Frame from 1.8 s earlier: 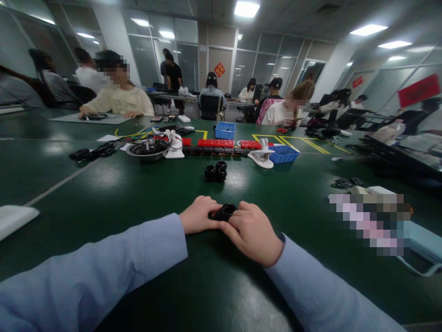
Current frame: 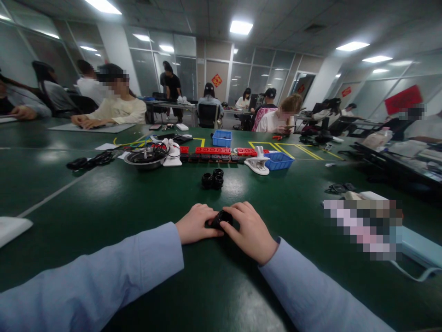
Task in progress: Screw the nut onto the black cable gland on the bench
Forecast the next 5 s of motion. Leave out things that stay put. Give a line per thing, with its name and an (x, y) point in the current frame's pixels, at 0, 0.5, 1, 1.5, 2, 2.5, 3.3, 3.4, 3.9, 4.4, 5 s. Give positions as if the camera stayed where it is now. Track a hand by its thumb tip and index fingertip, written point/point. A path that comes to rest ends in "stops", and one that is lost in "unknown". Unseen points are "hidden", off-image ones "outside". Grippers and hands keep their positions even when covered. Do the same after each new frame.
left hand: (223, 234)/(212, 227) (224, 234)/(212, 227) (224, 235)/(212, 227) (224, 234)/(213, 227) (223, 234)/(214, 227) (223, 234)/(214, 227) (218, 230)/(213, 227) (215, 229)/(212, 227) (224, 235)/(214, 227) stops
right hand: (223, 222)/(221, 211) (223, 222)/(222, 211) (222, 222)/(222, 211) (222, 223)/(224, 210) (222, 223)/(225, 214) (223, 223)/(225, 213) (207, 237)/(213, 230) (206, 241)/(214, 237) (237, 204)/(239, 198) (224, 222)/(224, 206) (224, 225)/(223, 212)

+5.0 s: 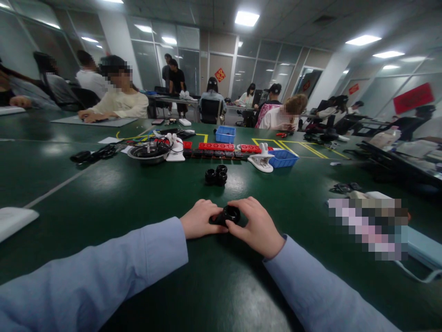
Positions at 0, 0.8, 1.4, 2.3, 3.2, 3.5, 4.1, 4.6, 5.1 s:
right hand: (229, 221)/(227, 208) (225, 220)/(230, 204) (228, 219)/(231, 212) (218, 216)/(224, 212) (246, 196)/(244, 199) (242, 199)/(239, 197) (228, 223)/(226, 208) (227, 225)/(225, 207) (238, 211)/(232, 210)

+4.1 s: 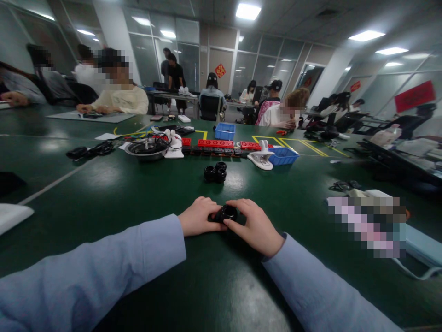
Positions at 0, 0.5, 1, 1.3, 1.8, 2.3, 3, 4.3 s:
right hand: (227, 220)/(225, 206) (226, 222)/(224, 204) (237, 209)/(231, 208) (240, 210)/(231, 209) (239, 212)/(230, 210) (240, 212)/(231, 214) (224, 211)/(221, 214) (235, 206)/(234, 199)

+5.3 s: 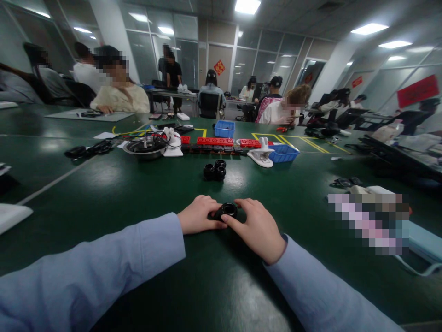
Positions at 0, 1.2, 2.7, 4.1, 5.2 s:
left hand: (227, 227)/(216, 219) (227, 226)/(217, 219) (218, 222)/(213, 220) (227, 228)/(217, 220) (225, 227)/(224, 212)
right hand: (223, 215)/(232, 205) (226, 216)/(229, 207) (213, 224)/(216, 218) (228, 213)/(229, 207) (226, 216)/(229, 208)

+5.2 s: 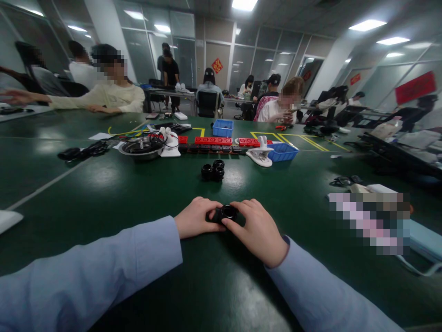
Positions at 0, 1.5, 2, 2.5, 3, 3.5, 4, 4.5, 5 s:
right hand: (225, 218)/(229, 209) (228, 216)/(232, 209) (226, 213)/(229, 209) (214, 218)/(216, 214) (231, 210)/(240, 227) (235, 202)/(233, 202) (226, 216)/(227, 207) (225, 218)/(227, 205) (226, 221)/(229, 210)

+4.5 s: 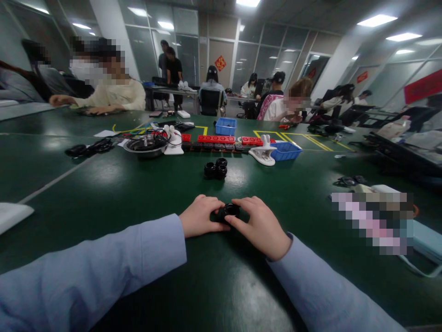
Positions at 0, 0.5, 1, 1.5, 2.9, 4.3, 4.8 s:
right hand: (227, 217)/(230, 203) (229, 219)/(231, 209) (229, 218)/(232, 209) (230, 217)/(231, 210) (239, 200)/(237, 196) (230, 222)/(233, 211) (230, 222)/(232, 210)

